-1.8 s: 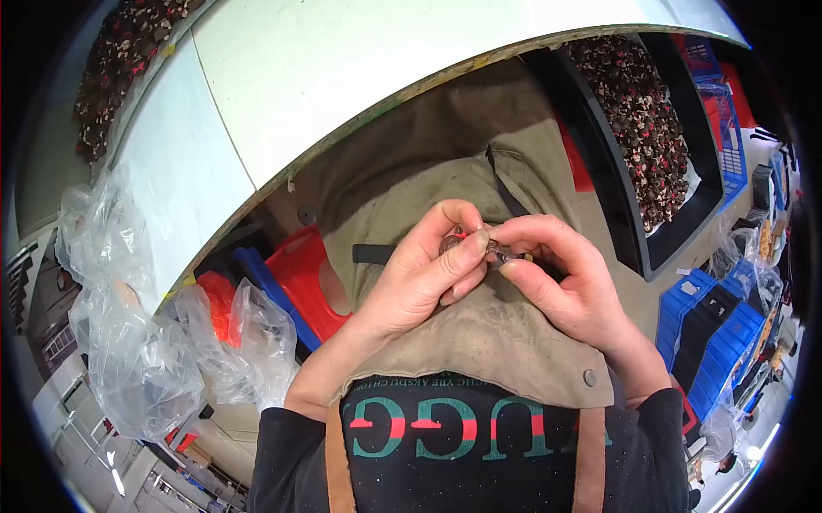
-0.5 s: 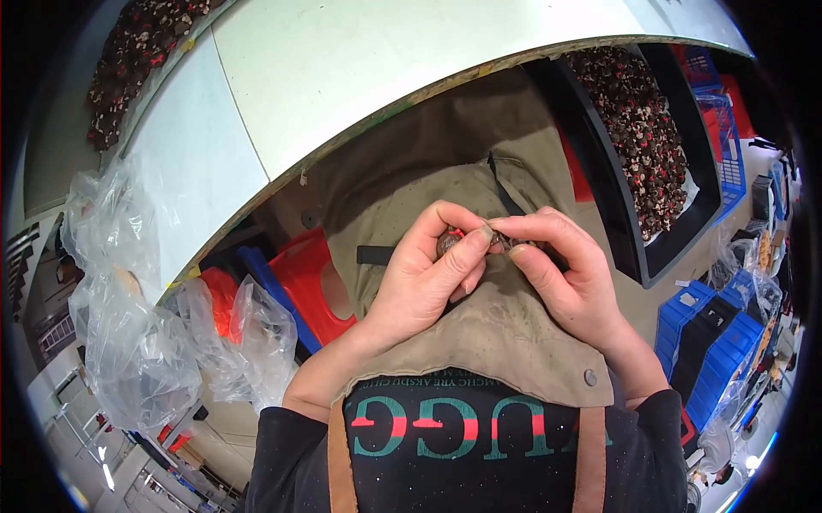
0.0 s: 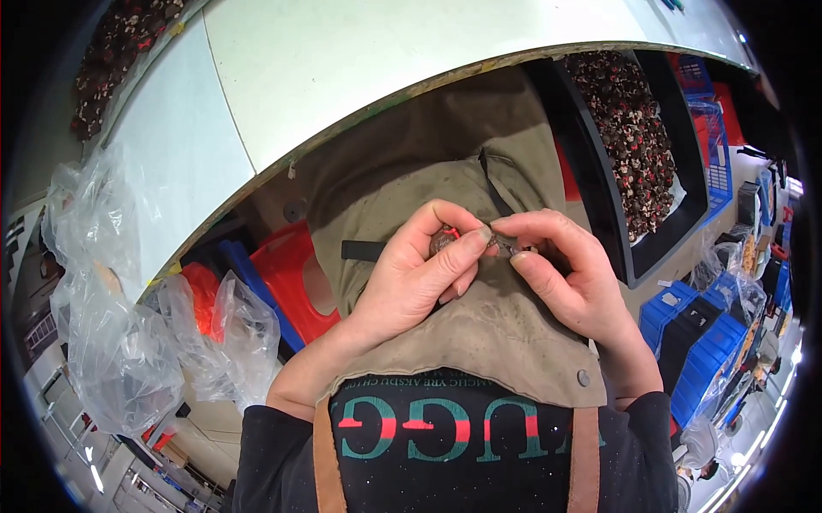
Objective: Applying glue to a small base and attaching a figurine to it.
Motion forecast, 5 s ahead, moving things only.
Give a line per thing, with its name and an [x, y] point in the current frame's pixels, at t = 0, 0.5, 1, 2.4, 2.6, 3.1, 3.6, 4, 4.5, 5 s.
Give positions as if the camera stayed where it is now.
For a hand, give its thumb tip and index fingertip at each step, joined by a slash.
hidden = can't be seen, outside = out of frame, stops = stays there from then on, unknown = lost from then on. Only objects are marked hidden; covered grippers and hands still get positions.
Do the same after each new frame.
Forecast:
right hand: [520, 262]/[503, 226] [518, 264]/[502, 225] [518, 266]/[502, 234] [512, 266]/[499, 231] [516, 267]/[502, 234] [517, 269]/[503, 236] [523, 275]/[512, 240] [520, 271]/[509, 240] [515, 265]/[504, 239] [512, 263]/[495, 225]

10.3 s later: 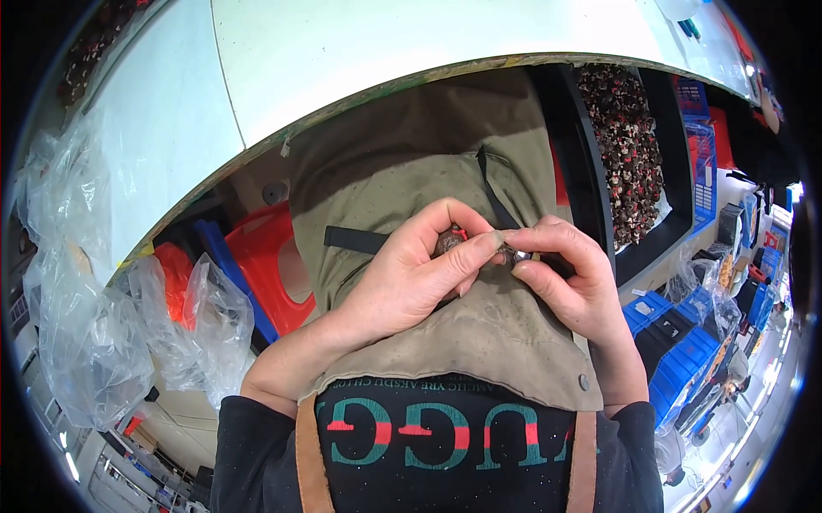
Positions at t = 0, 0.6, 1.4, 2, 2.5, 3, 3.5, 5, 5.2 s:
small brown and red figurine: [451, 240] [450, 233] [443, 226] hidden hidden hidden [488, 201] [460, 174] [461, 171]
tiny brown base piece: hidden [496, 237] [491, 235] [482, 238] [461, 212] hidden hidden [651, 18] [651, 18]
black utility knife: [519, 255] [511, 252] [505, 250] [574, 88] outside outside stops
white glue bottle with blue tip: [677, 8] [677, 8] [677, 8] [677, 8] [677, 8] [677, 8] [677, 8] [707, 155] [711, 169]
left hand: [489, 239]/[486, 240] [477, 223]/[485, 229] [467, 221]/[477, 224] [477, 225]/[484, 227] [463, 201]/[464, 193] [510, 185]/[489, 129] [492, 187]/[495, 152] [442, 161]/[456, 130] [442, 157]/[453, 125]
right hand: [517, 272]/[509, 239] [515, 258]/[504, 227] [504, 263]/[489, 217] [588, 180]/[574, 144] outside [558, 210]/[543, 183] [667, 50]/[669, 45] [668, 167]/[684, 131] [671, 189]/[686, 148]

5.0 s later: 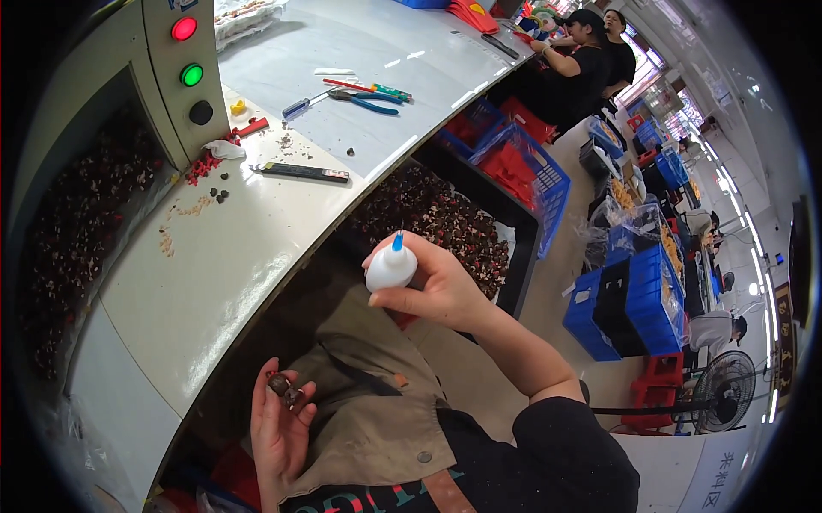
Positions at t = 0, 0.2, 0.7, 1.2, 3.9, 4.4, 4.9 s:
white glue bottle with blue tip: [392, 267] [390, 281] [398, 332] [400, 369] [369, 382] hidden hidden
left hand: [267, 390]/[271, 362] [265, 388]/[268, 360] [264, 399]/[269, 366] [274, 401]/[285, 372] [293, 409]/[282, 385] [290, 410]/[278, 384] [286, 406]/[276, 382]
right hand: [375, 301]/[373, 264] [376, 320]/[374, 280] [381, 366]/[380, 320] [405, 409]/[400, 349] [374, 404]/[387, 364] unknown

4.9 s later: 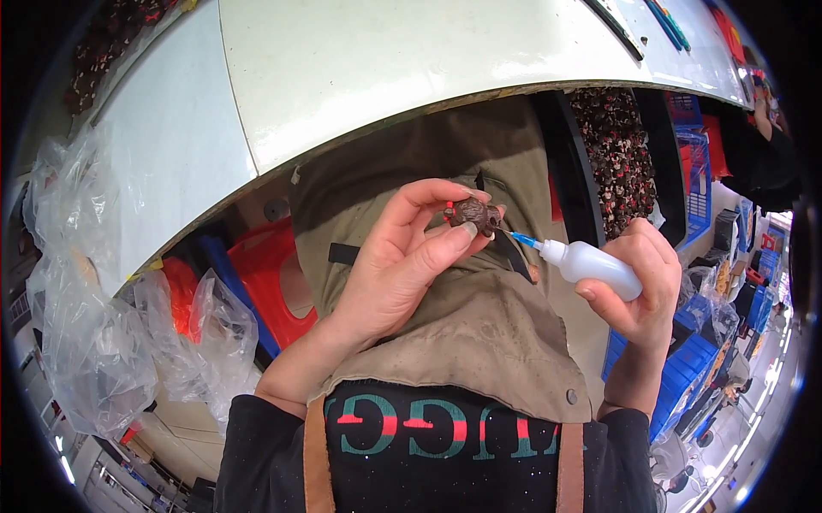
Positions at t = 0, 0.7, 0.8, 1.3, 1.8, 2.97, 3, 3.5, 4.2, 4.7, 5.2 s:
small brown and red figurine: [474, 215] [474, 218] [476, 220] [480, 215] [458, 217] [472, 196] [468, 194] [465, 197] [463, 203] [465, 206] [479, 218]
tiny brown base piece: [643, 40] [643, 40] [643, 40] [643, 40] [643, 40] [658, 63] [646, 68] [503, 203] hidden hidden hidden
white glue bottle with blue tip: hidden [593, 265] [593, 267] [594, 255] [689, 81] [651, 2] stops
left hand: [462, 229]/[463, 188] [464, 225]/[467, 188] [464, 226]/[469, 191] [471, 222]/[470, 186] [439, 217]/[446, 182] [443, 192]/[462, 156] [441, 192]/[460, 157] [455, 221]/[454, 173] [463, 238]/[444, 183] [455, 216]/[450, 181] [447, 205]/[468, 192]

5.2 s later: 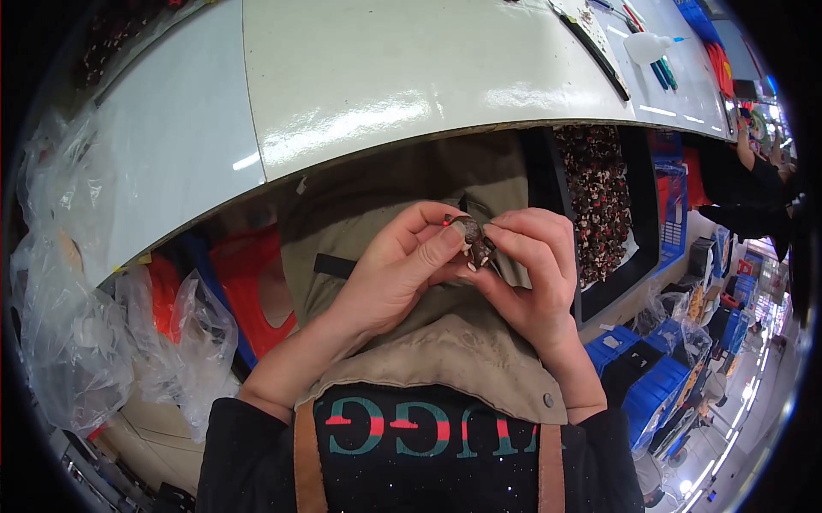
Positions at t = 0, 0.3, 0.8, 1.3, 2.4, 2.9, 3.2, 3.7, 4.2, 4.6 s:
small brown and red figurine: [471, 240] [476, 240] [482, 245] [480, 246] [480, 261] [473, 272] [472, 276] [477, 283] [476, 287] [474, 273]
tiny brown base piece: hidden hidden hidden hidden [499, 266] [494, 277] [494, 283] [498, 289] [497, 293] hidden
left hand: [443, 226]/[462, 215] [446, 223]/[467, 219] [453, 226]/[476, 223] [454, 232]/[475, 225] [477, 282]/[492, 239] [472, 294]/[485, 255] unknown
right hand: [472, 267]/[495, 233] [478, 260]/[497, 230] [482, 262]/[526, 235] [481, 268]/[520, 241] [501, 288]/[509, 251] [496, 300]/[502, 262] [493, 305]/[501, 270] [493, 309]/[504, 279] [493, 314]/[505, 285] [491, 303]/[501, 274]

